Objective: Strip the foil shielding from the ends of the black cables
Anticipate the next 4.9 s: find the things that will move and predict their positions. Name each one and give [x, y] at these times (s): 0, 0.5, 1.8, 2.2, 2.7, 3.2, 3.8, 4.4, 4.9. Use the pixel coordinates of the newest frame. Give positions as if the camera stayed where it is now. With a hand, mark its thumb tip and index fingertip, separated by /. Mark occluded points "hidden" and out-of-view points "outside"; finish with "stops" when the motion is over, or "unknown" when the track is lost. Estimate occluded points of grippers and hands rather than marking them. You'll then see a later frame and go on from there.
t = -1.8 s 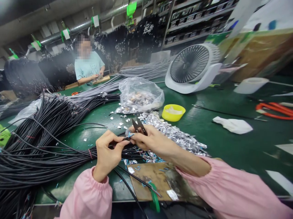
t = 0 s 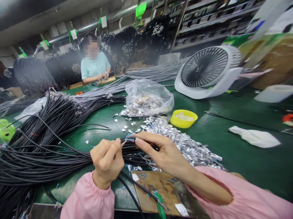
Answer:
small dark thread snips: [154, 147] [154, 146] [146, 138] [163, 132] [147, 136] [155, 146] [156, 145] [157, 147] [156, 142]
black cable with stripped end: [124, 142] [123, 142] [133, 143] [130, 144] [129, 141] stops
left hand: [118, 141]/[121, 147] [118, 140]/[122, 147] [131, 142]/[133, 149] [130, 142]/[132, 148] [127, 141]/[126, 145] [125, 140]/[124, 144] [125, 140]/[125, 144] [123, 141]/[126, 144] [127, 140]/[128, 148]
right hand: [134, 138]/[129, 144] [134, 139]/[129, 142] [134, 139]/[137, 144] [150, 122]/[149, 128] [132, 135]/[134, 140] [135, 137]/[128, 143] [135, 138]/[138, 151] [138, 137]/[131, 138] [134, 140]/[139, 145]

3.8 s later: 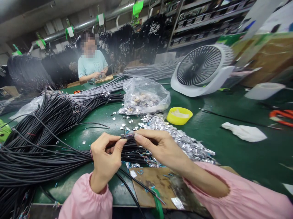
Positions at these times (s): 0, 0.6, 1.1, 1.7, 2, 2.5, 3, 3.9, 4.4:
small dark thread snips: [153, 142] [155, 144] [153, 138] [152, 140] [148, 137] [149, 136] [164, 121] [161, 136] [160, 143]
black cable with stripped end: [125, 137] [124, 137] [126, 137] [131, 140] [132, 140] [129, 137] [127, 138] [128, 139] [131, 139]
left hand: [124, 138]/[123, 142] [121, 138]/[124, 141] [125, 138]/[126, 145] [129, 140]/[130, 144] [130, 139]/[132, 147] [125, 136]/[128, 147] [125, 136]/[127, 150] [128, 138]/[129, 149] [131, 142]/[129, 147]
right hand: [134, 136]/[136, 148] [136, 134]/[129, 136] [132, 137]/[137, 142] [133, 137]/[137, 142] [131, 137]/[137, 140] [134, 135]/[136, 138] [144, 121]/[145, 125] [140, 127]/[136, 126] [137, 137]/[134, 132]

